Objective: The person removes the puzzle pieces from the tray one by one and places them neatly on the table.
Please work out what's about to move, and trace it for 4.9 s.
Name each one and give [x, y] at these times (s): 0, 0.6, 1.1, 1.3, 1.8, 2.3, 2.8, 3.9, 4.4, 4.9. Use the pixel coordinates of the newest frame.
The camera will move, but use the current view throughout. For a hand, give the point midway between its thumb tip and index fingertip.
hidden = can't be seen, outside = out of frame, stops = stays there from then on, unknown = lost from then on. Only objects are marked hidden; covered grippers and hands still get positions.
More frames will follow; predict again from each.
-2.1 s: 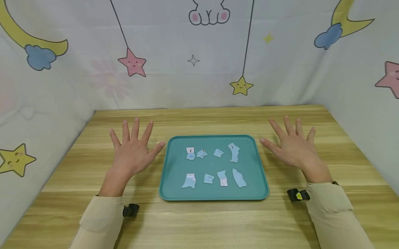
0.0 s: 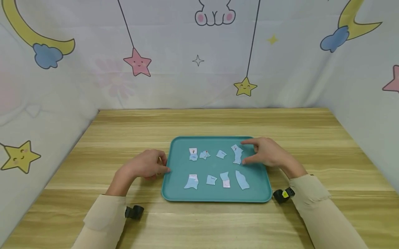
light blue puzzle piece with a dark mark: [238, 154] [238, 154] [238, 154] [238, 154] [238, 154] [240, 153] [243, 150] [258, 148] [262, 146] [267, 145]
left hand: [165, 169] [164, 169] [165, 169] [165, 169] [165, 169] [165, 169] [165, 169] [167, 157] stops
right hand: [237, 152] [235, 153] [234, 153] [233, 153] [233, 153] [235, 153] [239, 150] [252, 147] [257, 146] [262, 145]

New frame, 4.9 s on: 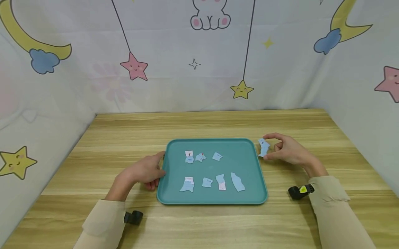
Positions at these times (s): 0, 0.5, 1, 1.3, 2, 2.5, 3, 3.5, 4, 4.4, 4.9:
right hand: [259, 147] [260, 146] [261, 144] [262, 144] [261, 144] [260, 144] [260, 145] [260, 145] [261, 137] [259, 134] [254, 137]

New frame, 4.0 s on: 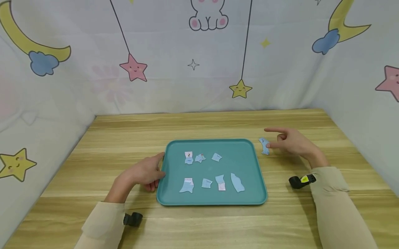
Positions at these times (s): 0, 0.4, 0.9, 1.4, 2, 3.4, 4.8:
right hand: [260, 137] [259, 135] [253, 137] [244, 142] [237, 147] [235, 166] [232, 180]

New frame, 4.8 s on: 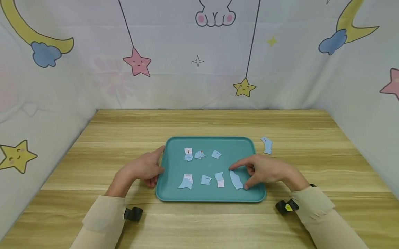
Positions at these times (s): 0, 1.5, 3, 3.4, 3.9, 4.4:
long plain light blue puzzle piece: [236, 181] [236, 180] [249, 164] [254, 160] [259, 157] [266, 152]
right hand: [233, 178] [232, 178] [245, 164] [251, 160] [255, 157] [262, 152]

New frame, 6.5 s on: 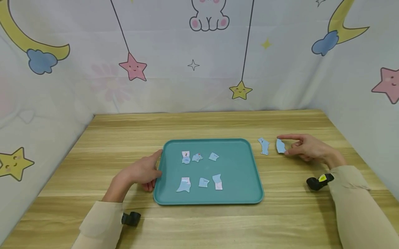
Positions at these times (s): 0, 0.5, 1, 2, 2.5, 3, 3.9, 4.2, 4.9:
right hand: [276, 145] [275, 145] [275, 145] [268, 141] [253, 145] [242, 153] [227, 167] [224, 171] [220, 177]

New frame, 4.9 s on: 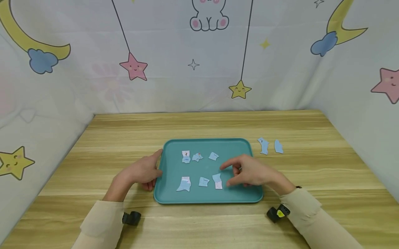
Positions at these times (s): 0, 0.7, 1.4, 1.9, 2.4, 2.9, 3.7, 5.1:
light blue puzzle piece with a pink end: [218, 181] [218, 181] [217, 181] [218, 180] [221, 173] [225, 166] [229, 161] [240, 154]
right hand: [220, 176] [218, 179] [216, 180] [217, 179] [220, 172] [225, 165] [229, 160] [240, 153]

